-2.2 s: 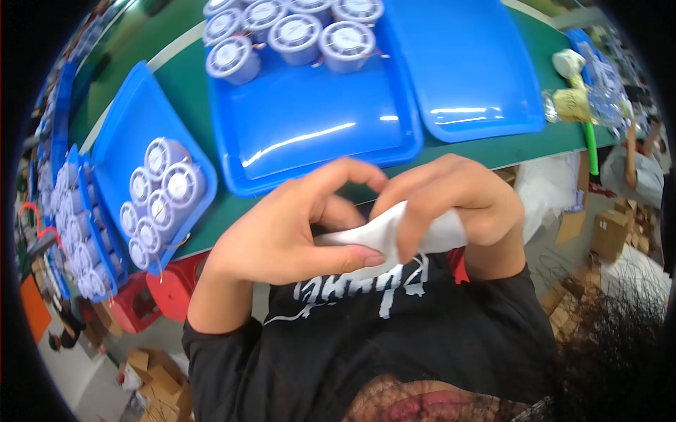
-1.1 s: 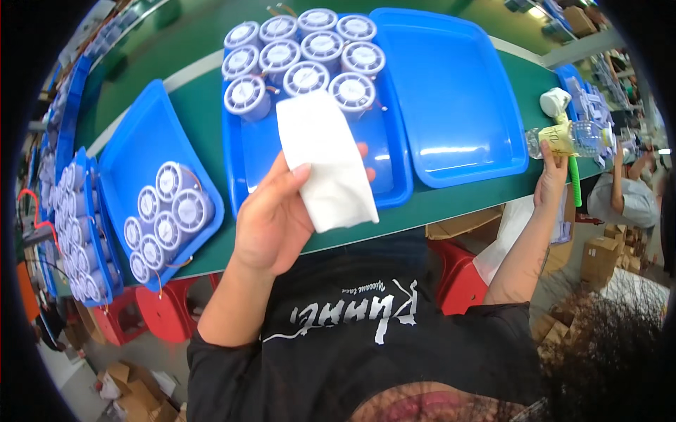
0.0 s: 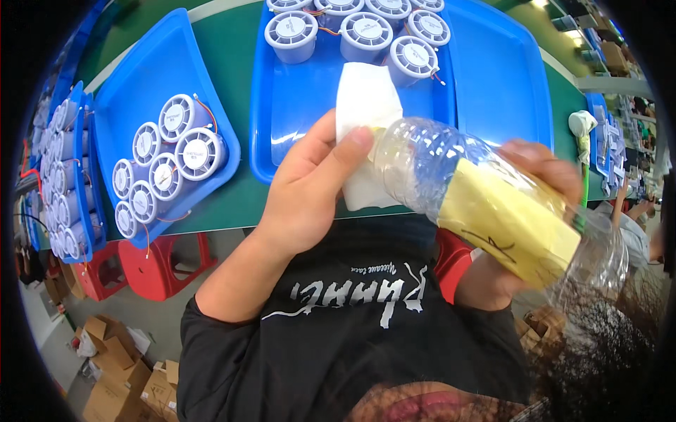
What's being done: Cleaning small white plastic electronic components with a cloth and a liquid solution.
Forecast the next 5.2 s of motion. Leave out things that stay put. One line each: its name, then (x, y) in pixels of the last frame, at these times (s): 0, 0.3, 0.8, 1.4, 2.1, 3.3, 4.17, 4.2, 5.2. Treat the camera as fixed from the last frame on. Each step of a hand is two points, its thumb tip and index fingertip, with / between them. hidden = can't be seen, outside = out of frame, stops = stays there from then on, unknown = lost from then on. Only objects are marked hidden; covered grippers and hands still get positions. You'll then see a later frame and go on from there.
white cleaning cloth: (368, 121) (364, 139) (359, 125) (363, 126) (366, 135) (375, 168) (377, 184) (377, 185) (437, 272)
clear plastic bottle with yellow label: (491, 206) (507, 174) (487, 212) (484, 231) (491, 219) (568, 130) (565, 130) (566, 129) (592, 177)
left hand: (361, 127)/(384, 108) (330, 121)/(369, 110) (320, 106)/(372, 96) (323, 106)/(376, 96) (329, 107)/(375, 102) (364, 150)/(384, 131) (370, 183)/(393, 155) (370, 184)/(393, 156) (403, 284)/(469, 240)
right hand: (487, 304)/(557, 161) (507, 234)/(541, 103) (466, 290)/(513, 153) (498, 305)/(495, 188) (480, 267)/(543, 185) (550, 137)/(545, 104) (536, 128)/(552, 117) (531, 124)/(546, 116) (428, 308)/(401, 235)

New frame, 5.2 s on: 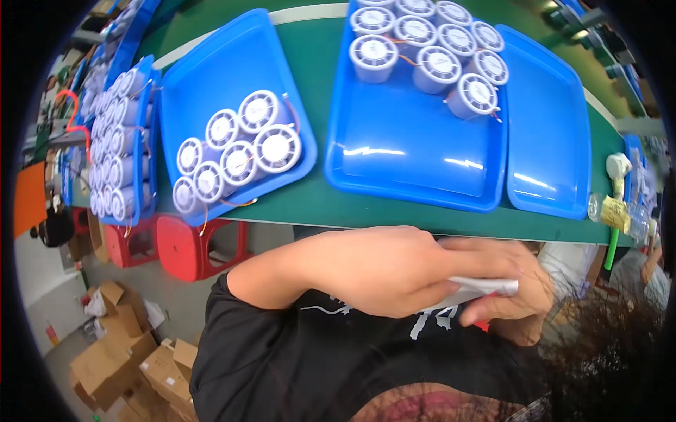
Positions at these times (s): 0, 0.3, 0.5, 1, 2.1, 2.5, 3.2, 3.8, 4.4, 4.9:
white cleaning cloth: (475, 289) (435, 232) (403, 250) (445, 178) (483, 202) (426, 210) (441, 237) (509, 214) (459, 207) (466, 209)
white cylindrical component with wire: (278, 148) (278, 148) (280, 150) (297, 149) (421, 199) (397, 201) (431, 296) (439, 189) (431, 189) (445, 188)
left hand: (445, 296)/(507, 262) (342, 189)/(354, 120) (284, 172)/(269, 127) (288, 184)/(279, 119) (401, 231)/(402, 152) (395, 232)/(389, 154) (387, 300)/(423, 265) (418, 223)/(408, 146) (395, 209)/(413, 144) (410, 224)/(421, 141)
right hand: (461, 323)/(449, 253) (473, 213)/(421, 214) (438, 213)/(387, 221) (478, 163)/(449, 148) (480, 164)/(456, 180) (430, 268)/(431, 203) (435, 237)/(391, 272) (500, 227)/(476, 170) (474, 176)/(447, 188) (481, 185)/(458, 188)

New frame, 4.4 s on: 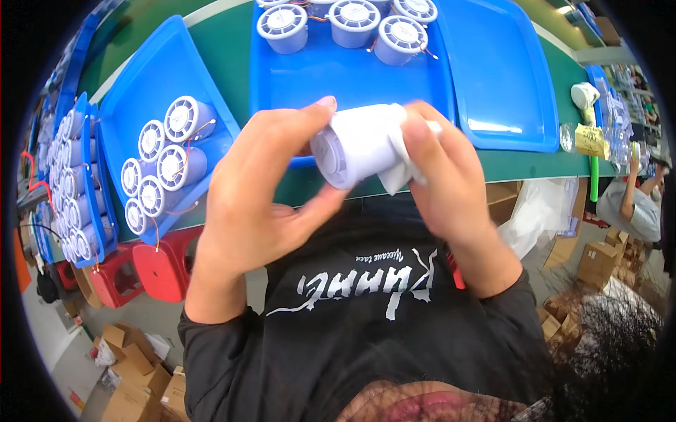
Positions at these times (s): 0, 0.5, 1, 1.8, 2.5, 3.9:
white cleaning cloth: (404, 158) (412, 159) (402, 161) (424, 135) (431, 129) (401, 112)
white cylindrical component with wire: (359, 145) (371, 138) (364, 141) (355, 143) (321, 97) (311, 67)
white cylindrical component with wire: (189, 119) (189, 119) (189, 119) (189, 119) (189, 119) (230, 113)
left hand: (333, 178)/(327, 100) (349, 190)/(333, 94) (344, 181)/(324, 96) (330, 179)/(303, 86) (306, 128)/(310, 66) (236, 156)/(188, 84)
right hand: (412, 119)/(386, 141) (421, 126)/(398, 138) (419, 133)/(393, 146) (457, 92)/(406, 89) (482, 133)/(446, 112) (456, 118)/(419, 99)

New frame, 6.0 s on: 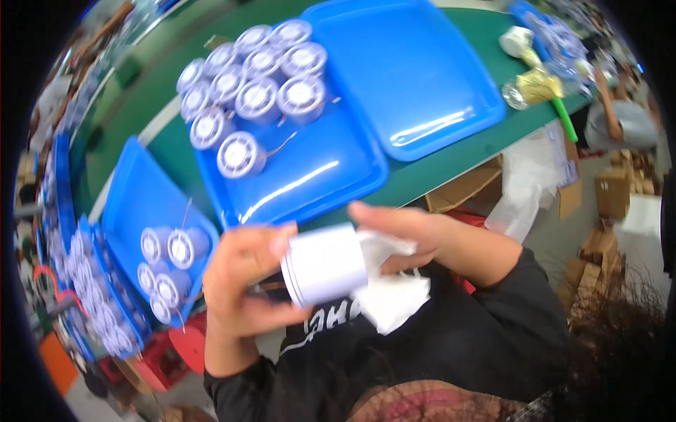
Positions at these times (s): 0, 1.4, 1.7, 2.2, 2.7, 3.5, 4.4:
white cleaning cloth: (391, 285) (341, 208) (337, 203) (327, 177) (329, 163) (327, 214) (349, 202)
white cylindrical component with wire: (325, 265) (318, 199) (314, 196) (309, 194) (305, 194) (313, 197) (316, 205)
left hand: (315, 289)/(287, 239) (301, 254)/(255, 185) (298, 240)/(261, 188) (292, 241)/(246, 183) (282, 244)/(235, 186) (288, 249)/(246, 184) (285, 242)/(264, 211)
right hand: (347, 205)/(340, 262) (334, 218)/(333, 203) (335, 172)/(323, 190) (328, 176)/(330, 176) (350, 145)/(329, 153) (314, 226)/(322, 208) (325, 151)/(304, 173)

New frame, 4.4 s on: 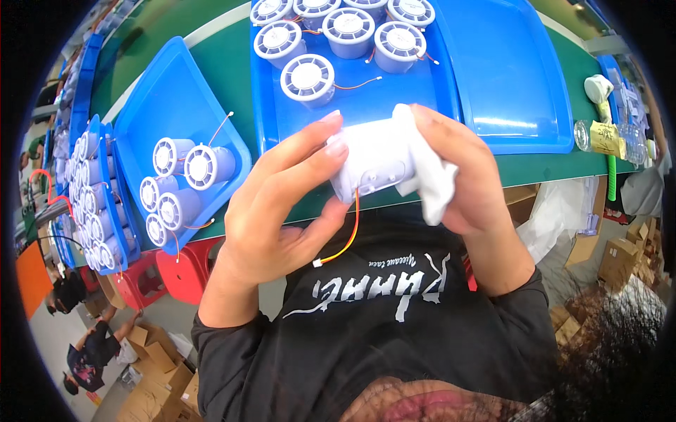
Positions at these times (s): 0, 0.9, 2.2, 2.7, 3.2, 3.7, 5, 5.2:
white cleaning cloth: (427, 169) (434, 114) (423, 92) (419, 117) (373, 155) (375, 118) (449, 194) (445, 157)
white cylindrical component with wire: (370, 158) (345, 151) (283, 106) stops
white cylindrical component with wire: (208, 167) (208, 167) (202, 171) (208, 146) (280, 146) (303, 143) (355, 177) (362, 147)
left hand: (337, 187)/(338, 144) (321, 188)/(275, 129) (243, 170)/(207, 140) (260, 167)/(210, 110) (286, 184)/(260, 119) (326, 172)/(290, 99) (342, 218)/(311, 129) (358, 184)/(320, 101)
right hand: (421, 106)/(387, 119) (473, 108)/(438, 96) (461, 82)/(437, 78) (443, 99)/(423, 84) (373, 122)/(348, 125) (369, 162)/(358, 96) (506, 148)/(452, 156) (478, 153)/(416, 123)

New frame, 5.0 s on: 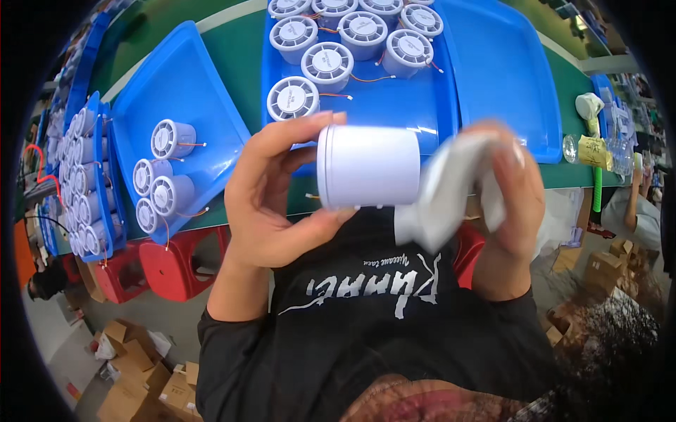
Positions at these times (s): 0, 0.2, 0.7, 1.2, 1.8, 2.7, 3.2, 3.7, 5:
white cleaning cloth: (449, 192) (450, 155) (408, 173) (423, 167) (421, 159) (457, 141) (397, 94) (450, 128) (373, 174)
white cylindrical component with wire: (369, 166) (381, 135) (366, 144) (385, 144) (385, 134) (381, 148) (379, 151) (377, 145) (348, 112)
left hand: (345, 211)/(324, 120) (363, 178)/(333, 95) (343, 173)/(325, 111) (359, 187)/(337, 98) (369, 172)/(350, 89) (345, 176)/(362, 120) (348, 183)/(319, 96) (342, 171)/(333, 101) (329, 175)/(317, 144)
right hand: (504, 150)/(452, 157) (483, 150)/(422, 123) (413, 126)/(398, 151) (415, 166)/(418, 155) (436, 127)/(417, 144) (506, 99)/(438, 88) (428, 144)/(412, 105) (479, 129)/(448, 102) (438, 146)/(371, 144)

